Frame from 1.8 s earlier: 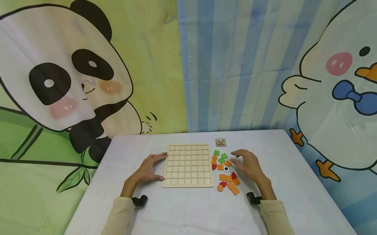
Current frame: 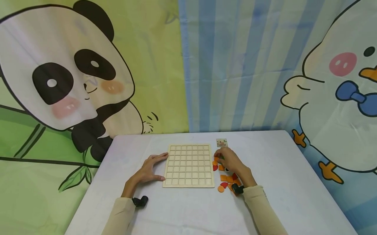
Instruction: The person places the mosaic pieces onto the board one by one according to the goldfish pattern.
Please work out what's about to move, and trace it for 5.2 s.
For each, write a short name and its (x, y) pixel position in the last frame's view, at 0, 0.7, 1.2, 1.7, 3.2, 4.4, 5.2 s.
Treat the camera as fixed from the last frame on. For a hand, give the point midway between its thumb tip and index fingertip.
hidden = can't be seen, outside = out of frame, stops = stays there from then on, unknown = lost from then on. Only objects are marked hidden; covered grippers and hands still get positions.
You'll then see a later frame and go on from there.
orange round mosaic piece: (216, 159) (215, 157) (206, 160) (199, 163) (179, 167) (172, 168) (170, 169)
right hand: (214, 159) (213, 157) (204, 161) (196, 165) (175, 167) (169, 168) (167, 169)

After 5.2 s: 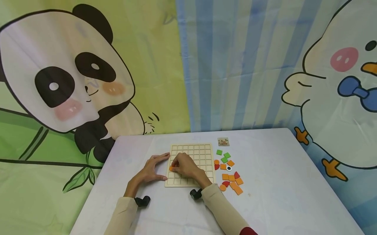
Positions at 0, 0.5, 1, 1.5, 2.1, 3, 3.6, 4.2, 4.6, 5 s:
orange round mosaic piece: (216, 162) (216, 162) hidden hidden (217, 162) (217, 160) (216, 158) (212, 158) (207, 158) (203, 159)
right hand: (169, 168) (172, 167) (191, 158) (210, 157) (214, 161) (214, 160) (214, 158) (210, 159) (205, 159) (201, 160)

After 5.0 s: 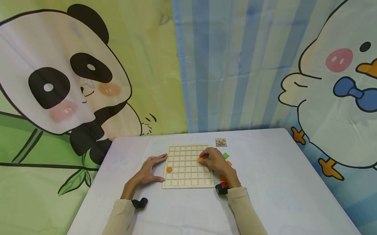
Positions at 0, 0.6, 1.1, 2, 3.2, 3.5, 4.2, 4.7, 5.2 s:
orange round mosaic piece: (200, 160) (194, 160) (190, 160) (178, 159) (171, 158) stops
right hand: (198, 161) (192, 161) (188, 161) (176, 160) (168, 158) (171, 157) (194, 163) (211, 178) (220, 190)

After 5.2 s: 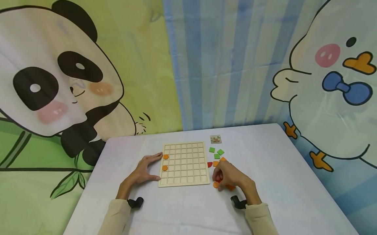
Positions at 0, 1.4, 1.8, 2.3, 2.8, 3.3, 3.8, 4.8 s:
orange round mosaic piece: (216, 185) (213, 180) (210, 179) (203, 175) (193, 172) (184, 172) (176, 172) (171, 173)
right hand: (215, 186) (212, 182) (209, 181) (202, 177) (192, 174) (181, 173) (173, 173) (169, 174)

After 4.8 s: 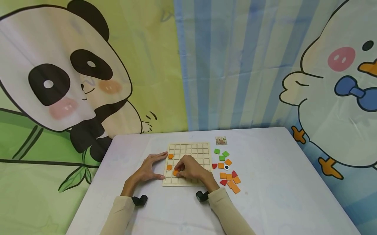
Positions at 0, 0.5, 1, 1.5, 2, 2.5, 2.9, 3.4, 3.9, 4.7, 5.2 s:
right hand: (173, 174) (172, 175) (174, 174) (180, 171) (191, 168) (198, 166) (189, 170) (204, 168) (223, 172) (222, 185) (220, 188)

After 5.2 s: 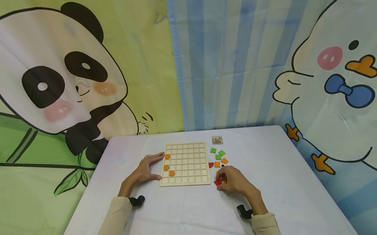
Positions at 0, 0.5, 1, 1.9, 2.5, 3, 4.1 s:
red quarter-circle mosaic piece: (218, 183) (216, 182) (203, 175) (185, 170) (182, 172) (182, 172) (179, 172)
right hand: (216, 186) (215, 184) (201, 176) (182, 173) (180, 172) (178, 175) (176, 175)

